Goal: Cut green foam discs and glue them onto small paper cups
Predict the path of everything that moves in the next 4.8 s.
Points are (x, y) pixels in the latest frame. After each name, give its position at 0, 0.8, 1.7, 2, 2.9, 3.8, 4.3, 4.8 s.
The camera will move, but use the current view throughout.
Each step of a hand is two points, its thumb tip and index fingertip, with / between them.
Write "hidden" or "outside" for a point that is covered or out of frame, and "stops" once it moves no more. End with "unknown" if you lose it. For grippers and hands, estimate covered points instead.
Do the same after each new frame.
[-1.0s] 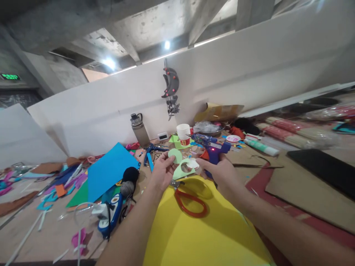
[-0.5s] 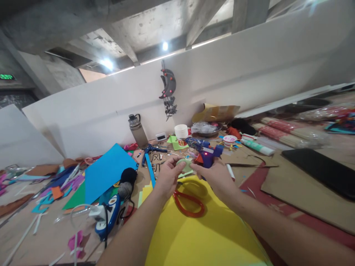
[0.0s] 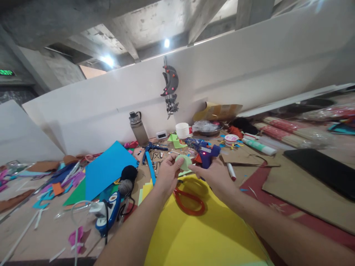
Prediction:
small light green foam disc: (184, 162) (188, 160) (188, 159) (179, 155) (173, 153) stops
blue hot glue gun: (205, 152) (206, 151) (209, 150) (208, 152) (197, 159) (199, 157) stops
left hand: (184, 158)/(182, 159) (191, 163)/(184, 158) (186, 159)/(186, 159) (180, 155)/(178, 156) (172, 152)/(171, 152) (173, 154)/(170, 153) (172, 154)/(169, 153) (171, 153)/(168, 150)
right hand: (190, 163)/(196, 160) (189, 163)/(195, 156) (192, 159)/(197, 156) (196, 158)/(196, 163) (189, 165)/(185, 157) (190, 165)/(187, 162) (190, 165)/(188, 164) (190, 164)/(186, 158)

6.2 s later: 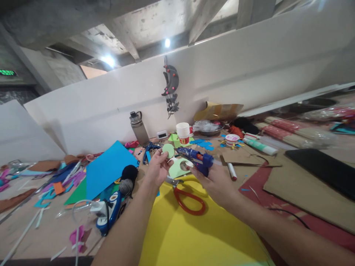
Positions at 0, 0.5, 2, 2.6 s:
right hand: (190, 165)/(187, 165) (191, 164)/(187, 160) (190, 165)/(186, 158) (192, 164)/(188, 161)

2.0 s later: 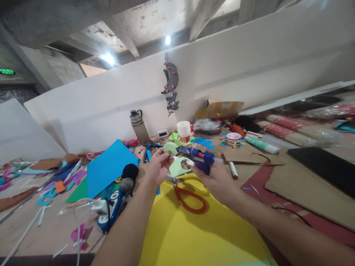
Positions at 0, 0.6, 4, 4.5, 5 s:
small light green foam disc: (170, 149) (170, 149) (175, 154) (182, 156) (185, 158)
blue hot glue gun: (200, 157) (202, 157) (238, 147) (244, 154) (244, 154)
left hand: (171, 151)/(168, 148) (171, 152)/(165, 146) (178, 156)/(172, 152) (187, 159)/(180, 157) (190, 160)/(186, 160)
right hand: (191, 164)/(187, 157) (193, 163)/(189, 160) (239, 147)/(250, 155) (185, 158)/(184, 158) (188, 155)/(190, 159)

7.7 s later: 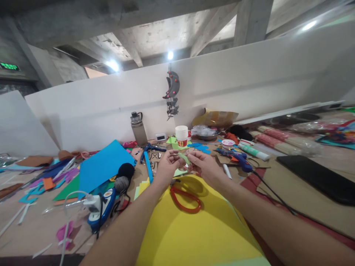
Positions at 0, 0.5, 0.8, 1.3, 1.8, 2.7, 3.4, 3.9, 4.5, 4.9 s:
small light green foam disc: (184, 157) (184, 157) (183, 155) (175, 153) (175, 154) (171, 153) stops
blue hot glue gun: (237, 157) (237, 157) (237, 157) (237, 157) (241, 148) (204, 149) (201, 151) stops
left hand: (185, 158)/(180, 152) (190, 163)/(187, 151) (187, 160)/(184, 150) (180, 158)/(176, 148) (180, 158)/(177, 149) (175, 156)/(173, 151) (178, 158)/(174, 151) (173, 154)/(172, 152) (172, 154)/(170, 151) (172, 153)/(168, 150)
right hand: (187, 155)/(187, 158) (187, 155)/(187, 158) (187, 154)/(188, 156) (231, 147)/(238, 153) (234, 154)/(239, 157) (200, 158)/(200, 155) (198, 161)/(195, 155) stops

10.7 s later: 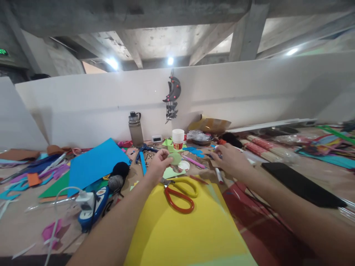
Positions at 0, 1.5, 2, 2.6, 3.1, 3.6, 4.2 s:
small light green foam disc: (175, 158) (180, 162) (184, 164) (182, 161) (183, 160) (179, 159) (183, 162)
left hand: (176, 158)/(169, 156) (182, 161)/(179, 161) (183, 161)/(182, 166) (183, 162)/(179, 163) (185, 163)/(180, 160) (186, 166)/(178, 154) (188, 170)/(183, 156)

